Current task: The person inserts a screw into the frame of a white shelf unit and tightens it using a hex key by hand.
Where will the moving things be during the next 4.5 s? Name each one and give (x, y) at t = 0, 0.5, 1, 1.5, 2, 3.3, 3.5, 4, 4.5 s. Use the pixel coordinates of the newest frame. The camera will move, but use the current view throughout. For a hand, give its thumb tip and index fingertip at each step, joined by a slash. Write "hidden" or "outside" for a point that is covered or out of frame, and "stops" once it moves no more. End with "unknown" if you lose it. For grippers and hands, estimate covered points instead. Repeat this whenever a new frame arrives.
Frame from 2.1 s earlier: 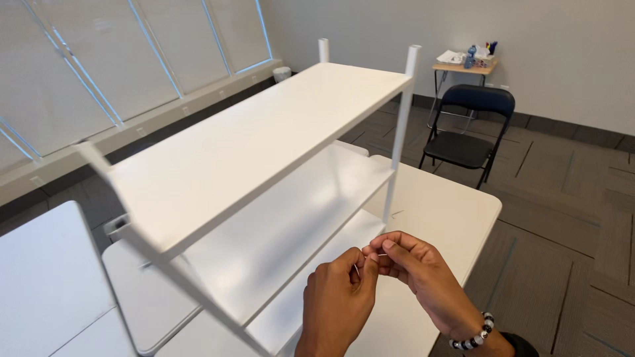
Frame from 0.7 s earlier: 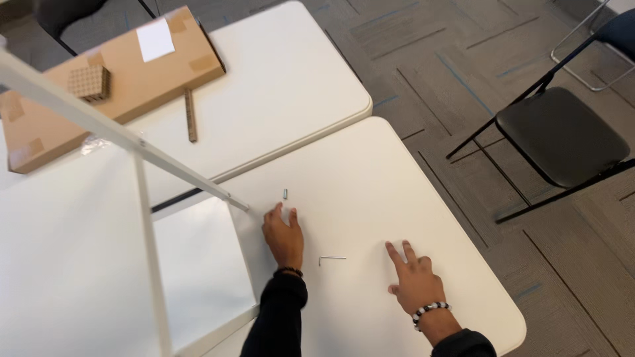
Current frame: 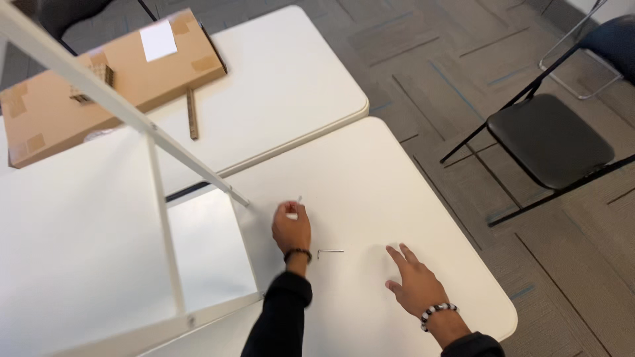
small silver screw: (299, 200) outside outside hidden outside outside outside outside outside
left hand: (297, 210)/(298, 209) outside outside unknown
right hand: (393, 285)/(390, 249) outside outside unknown

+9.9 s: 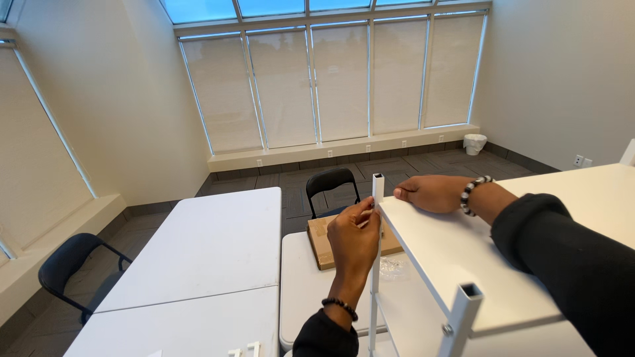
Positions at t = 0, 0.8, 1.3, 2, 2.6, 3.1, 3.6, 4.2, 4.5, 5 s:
L-shaped metal hex key: (376, 160) (376, 160) (376, 160) (376, 160) outside outside outside outside outside outside
left hand: (379, 212)/(372, 195) outside outside outside outside outside unknown
right hand: (396, 190)/(405, 211) outside outside outside outside outside outside outside outside outside

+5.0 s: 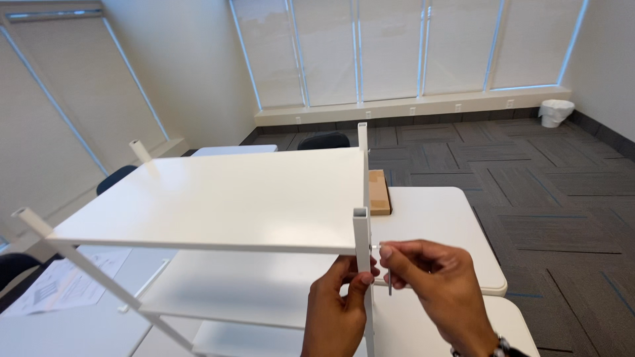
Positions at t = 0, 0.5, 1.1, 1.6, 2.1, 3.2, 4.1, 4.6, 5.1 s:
L-shaped metal hex key: (389, 272) (388, 273) (389, 220) (396, 271) (391, 248) (392, 246) (395, 254) (390, 241) (387, 246)
left hand: (366, 273)/(375, 267) (365, 267)/(374, 267) (369, 267)/(376, 264) (372, 272)/(380, 268) (376, 269)/(383, 264) (365, 293)/(381, 261) (366, 287)/(388, 272) (367, 284)/(383, 280) (348, 241)/(338, 270)
right hand: (383, 255)/(377, 249) (380, 250)/(376, 243) (385, 229)/(378, 215) (449, 266)/(403, 254) (428, 264)/(405, 222) (398, 258)/(395, 275) (403, 261)/(374, 275) (398, 261)/(380, 257) (390, 262)/(380, 262)

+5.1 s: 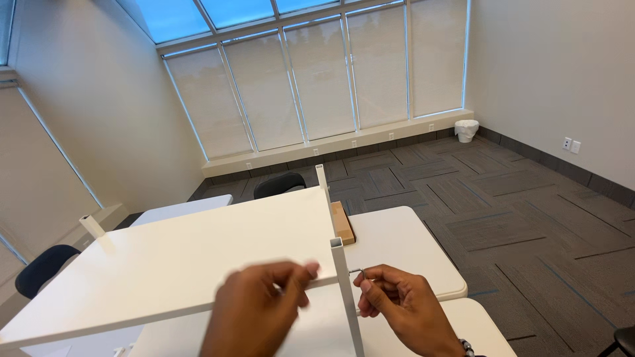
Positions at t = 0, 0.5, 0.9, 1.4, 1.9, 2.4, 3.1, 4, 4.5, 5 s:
L-shaped metal hex key: (358, 272) (355, 226) (337, 202) (337, 202) (334, 193) (338, 208) (339, 207) (338, 204) (331, 178) (333, 183)
left hand: (325, 273)/(321, 303) (320, 189)/(320, 171) (317, 175)/(314, 187) (315, 176)/(311, 188) (314, 178)/(313, 187) (315, 178)/(315, 189) stops
right hand: (364, 285)/(356, 288) (359, 237)/(353, 236) (335, 202)/(334, 195) (335, 201)/(331, 195) (350, 173)/(340, 183) (354, 193)/(335, 197) (360, 196)/(339, 200) (366, 196)/(333, 205) (345, 170)/(341, 164) (334, 167)/(331, 172)

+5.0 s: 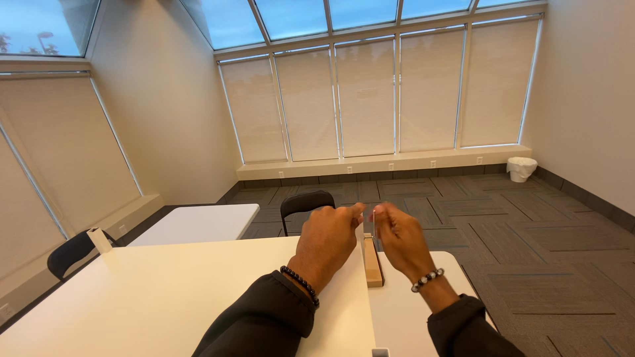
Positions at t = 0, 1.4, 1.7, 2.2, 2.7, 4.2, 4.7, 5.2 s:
L-shaped metal hex key: (374, 227) (376, 229) (375, 225) (371, 233) (372, 234) (389, 234) (231, 285) outside
left hand: (352, 219)/(356, 229) (356, 221)/(363, 218) (357, 218)/(362, 214) (356, 221)/(362, 213) (358, 220)/(361, 210) (368, 227)/(369, 204) (225, 299)/(237, 275) outside
right hand: (379, 209)/(373, 211) (374, 211)/(373, 237) (384, 209)/(379, 238) (373, 241)/(362, 221) (369, 238)/(363, 232) (398, 243)/(398, 237) (230, 277)/(234, 260) outside

